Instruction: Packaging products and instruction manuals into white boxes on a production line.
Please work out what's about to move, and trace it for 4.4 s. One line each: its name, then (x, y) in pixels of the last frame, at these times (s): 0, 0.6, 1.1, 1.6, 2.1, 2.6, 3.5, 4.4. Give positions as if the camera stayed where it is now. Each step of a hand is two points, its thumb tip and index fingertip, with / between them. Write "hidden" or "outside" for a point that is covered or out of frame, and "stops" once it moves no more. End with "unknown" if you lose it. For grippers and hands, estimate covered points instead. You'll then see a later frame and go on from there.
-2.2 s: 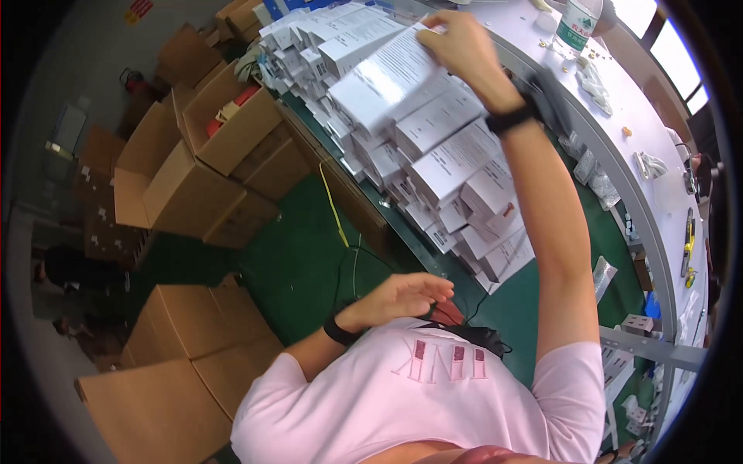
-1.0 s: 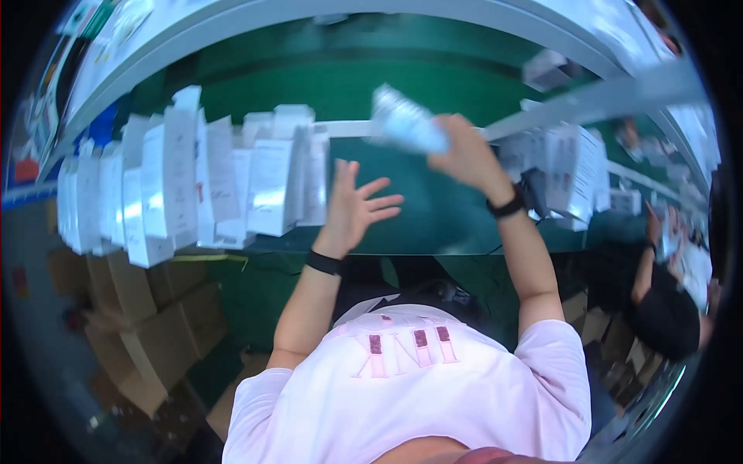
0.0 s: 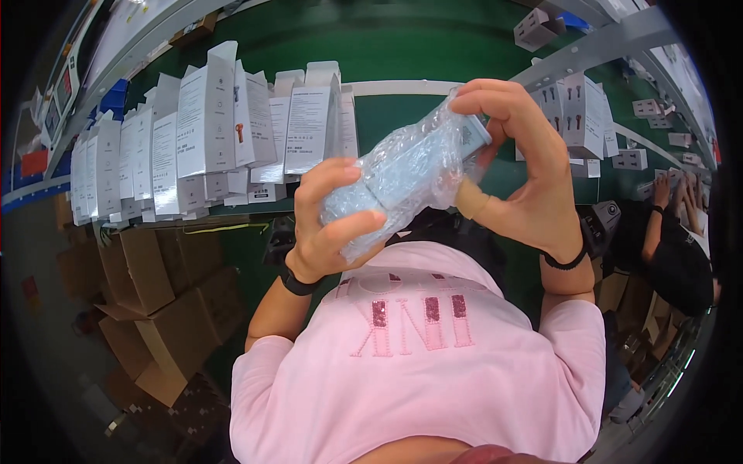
bubble-wrapped handheld fan: (404, 174) (413, 171) (422, 33) outside hidden hidden hidden hidden
white product box: (536, 29) (536, 29) (536, 29) (536, 29) (536, 29) (488, 17) (219, 191) (248, 123)
left hand: (383, 219)/(383, 212) (374, 227)/(365, 174) (443, 184)/(412, 151) (449, 203)/(422, 164) (441, 201)/(413, 161) unknown
right hand: (460, 174)/(460, 114) (458, 211)/(471, 43) (438, 40)/(434, 40) outside outside (505, 24)/(510, 19) (299, 167)/(296, 124) (373, 69)/(377, 20)

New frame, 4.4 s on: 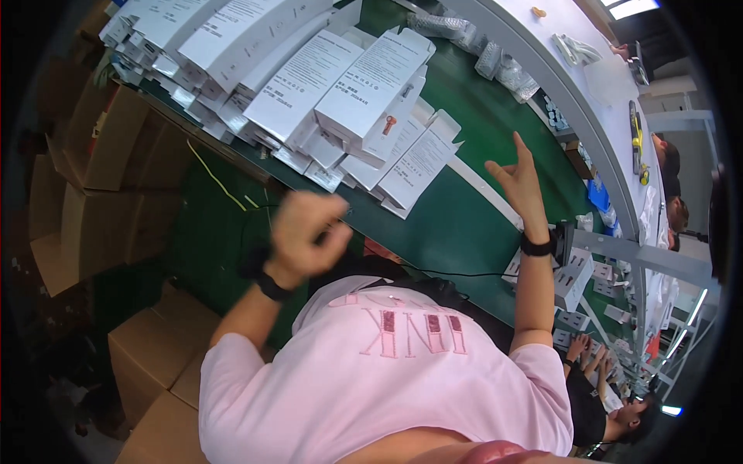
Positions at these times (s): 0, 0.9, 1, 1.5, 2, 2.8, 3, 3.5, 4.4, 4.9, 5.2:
bubble-wrapped handheld fan: hidden hidden hidden hidden (464, 11) (521, 158) (540, 236) (507, 254) (498, 275) (484, 289) (518, 281)
white product box: (416, 168) (416, 168) (416, 168) (416, 168) (416, 168) (416, 168) (416, 168) (416, 168) (416, 168) (435, 153) (471, 150)
left hand: (341, 222)/(338, 203) (427, 261)/(422, 240) (427, 260)/(423, 238) (429, 266)/(426, 247) (426, 265)/(420, 240) (446, 261)/(444, 233) (491, 271)/(483, 205) (455, 270)/(467, 217) (458, 190)/(436, 129) (448, 169)/(448, 134) (466, 178)/(452, 122)
right hand: (490, 164)/(516, 133) (426, 33)/(434, 5) (428, 31)/(432, 2) (420, 36)/(432, 30) (466, 22)/(481, 15) (510, 163)/(515, 154) (520, 247)/(536, 217) (551, 279)/(571, 259) (536, 234)/(527, 224) (507, 253)/(495, 242) (550, 247)/(539, 231)

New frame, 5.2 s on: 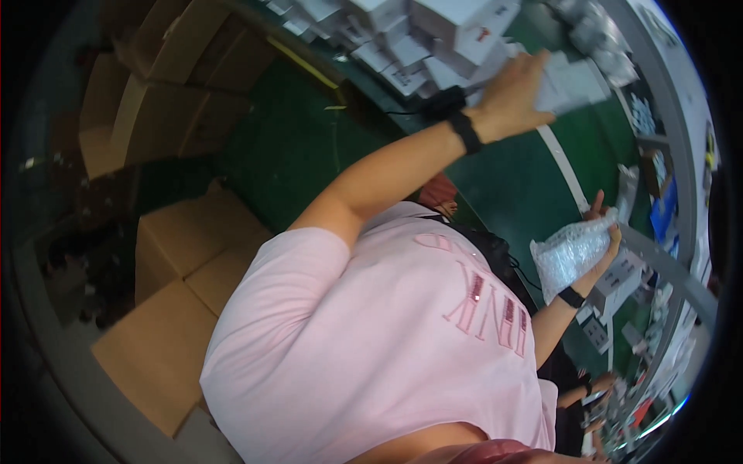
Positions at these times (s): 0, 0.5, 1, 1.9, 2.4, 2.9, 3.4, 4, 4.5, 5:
bubble-wrapped handheld fan: (572, 252) (600, 288) (621, 291) (592, 253) (483, 156) (544, 181) hidden hidden hidden hidden
white product box: (557, 87) (523, 204) (555, 236) (534, 260) (474, 176) (528, 198) (522, 231) (514, 236) (514, 237) (527, 228)
small clear accessory bag: hidden hidden (536, 182) (536, 182) (536, 182) (624, 194) hidden hidden hidden hidden
left hand: (547, 117)/(542, 56) (534, 167)/(541, 189) (530, 259)/(543, 202) (562, 225)/(547, 231) (465, 132)/(481, 135) (535, 153)/(535, 158) (536, 225)/(541, 176) (509, 241)/(536, 209) (517, 249)/(540, 206) (520, 215)/(531, 196)
right hand: (612, 226)/(605, 206) (645, 289)/(652, 250) (661, 315)/(664, 286) (628, 245)/(612, 230) (568, 181)/(576, 169) (631, 187)/(632, 178) (558, 249)/(538, 233) (551, 225)/(561, 193) (537, 228)/(540, 193) (557, 225)/(567, 192)

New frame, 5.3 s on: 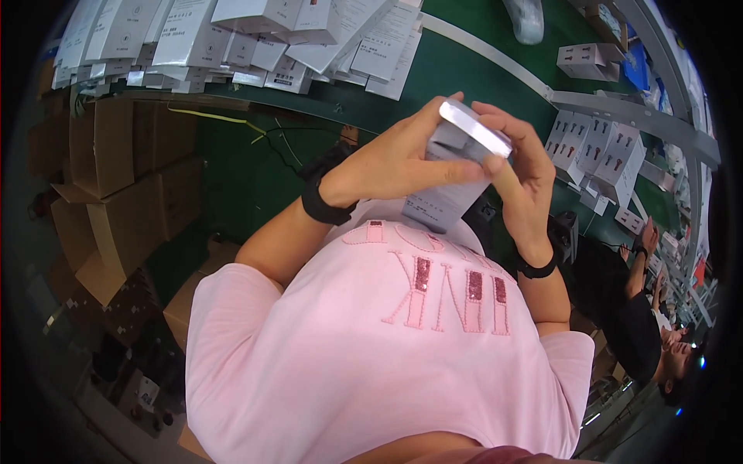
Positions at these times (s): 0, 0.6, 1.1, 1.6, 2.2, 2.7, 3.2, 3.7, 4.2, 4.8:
white product box: (453, 174) (453, 165) (479, 168) (515, 195) (594, 225) hidden hidden hidden hidden hidden
bubble-wrapped handheld fan: (525, 19) (525, 19) (525, 19) (525, 19) (520, 76) (517, 97) (506, 93) stops
white product box: hidden hidden hidden hidden (537, 18) (537, 18) (523, 13) (459, 63) (430, 90) hidden
white product box: (587, 60) (587, 60) (587, 60) (587, 60) (587, 60) (587, 60) (604, 65) (560, 41) (548, 105) (437, 94)
left hand: (475, 170)/(466, 114) (475, 173)/(451, 89) (493, 171)/(500, 111) (538, 166)/(547, 142) (520, 101)/(484, 64) (519, 90)/(485, 34) (542, 41)/(517, 1) (472, 107)/(429, 45) (497, 135)/(476, 54) (437, 143)/(412, 85)
right hand: (479, 158)/(485, 121) (500, 153)/(477, 119) (520, 149)/(507, 132) (535, 198)/(544, 165) (601, 241)/(594, 238) (555, 247)/(552, 254) (575, 54)/(608, 58) (596, 50)/(604, 49) (572, 96)/(576, 89) (493, 32)/(504, 29)

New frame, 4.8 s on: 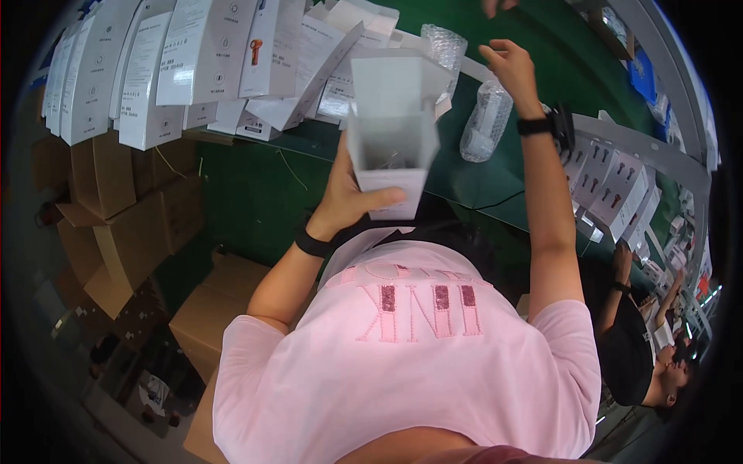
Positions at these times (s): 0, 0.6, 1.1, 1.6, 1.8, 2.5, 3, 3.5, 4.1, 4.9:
white product box: (391, 157) (422, 145) (378, 142) (337, 161) (344, 154) (365, 155) (478, 195) (467, 220) (486, 252) (408, 192)
bubble-wrapped handheld fan: (441, 56) (468, 47) (578, 185) (512, 136) (511, 143) (547, 193) (587, 238) (616, 245) (599, 257) (483, 162)
small clear accessory bag: (395, 159) (388, 157) hidden hidden hidden hidden hidden (502, 167) (502, 167) (493, 166)
left hand: (402, 196)/(379, 129) (404, 204)/(365, 111) (377, 78)/(437, 79) (411, 167)/(435, 99) (380, 139)/(412, 99) (416, 180)/(466, 130) (511, 165)/(516, 180) (515, 183)/(517, 202) (542, 219)/(531, 220) (434, 127)/(458, 127)
right hand: (481, 47)/(495, 41) (482, 41)/(496, 23) (528, 201)/(610, 100) (553, 366)/(549, 104) (510, 208)/(529, 83) (567, 206)/(585, 13) (611, 221)/(597, 186) (644, 241)/(646, 210) (655, 214)/(634, 194) (493, 169)/(509, 154)

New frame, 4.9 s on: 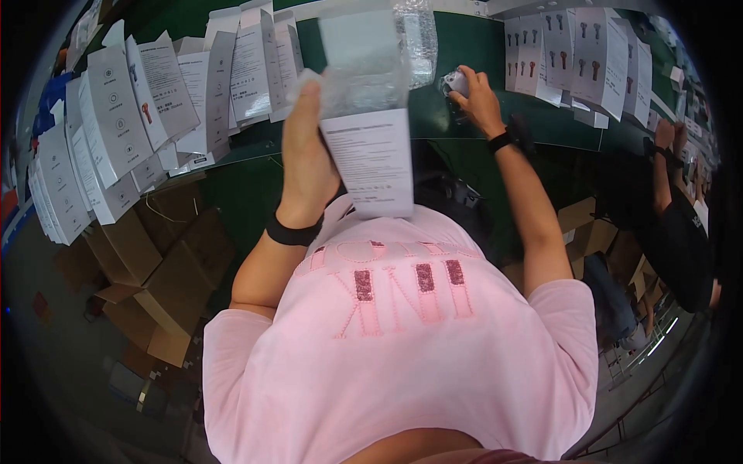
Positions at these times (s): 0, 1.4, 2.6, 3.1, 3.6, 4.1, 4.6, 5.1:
bubble-wrapped handheld fan: (418, 44) (418, 44) (418, 44) (418, 44) (418, 44) (441, 47) (465, 82) (491, 174)
white product box: (369, 151) (416, 190) (586, 178) (622, 131) hidden hidden hidden hidden
left hand: (300, 85)/(342, 69) (418, 190)/(413, 114) (442, 88)/(441, 57) (426, 53)/(383, 12) (434, 101)/(390, 72) (442, 86)/(418, 51) (432, 170)/(420, 88) (446, 208)/(473, 159)
right hand: (456, 91)/(466, 69) (478, 170)/(473, 140) (610, 192)/(603, 186) (616, 128)/(633, 133) (498, 115)/(498, 79) (449, 32)/(449, 20) (521, 84)/(519, 55) (574, 164)/(521, 59)

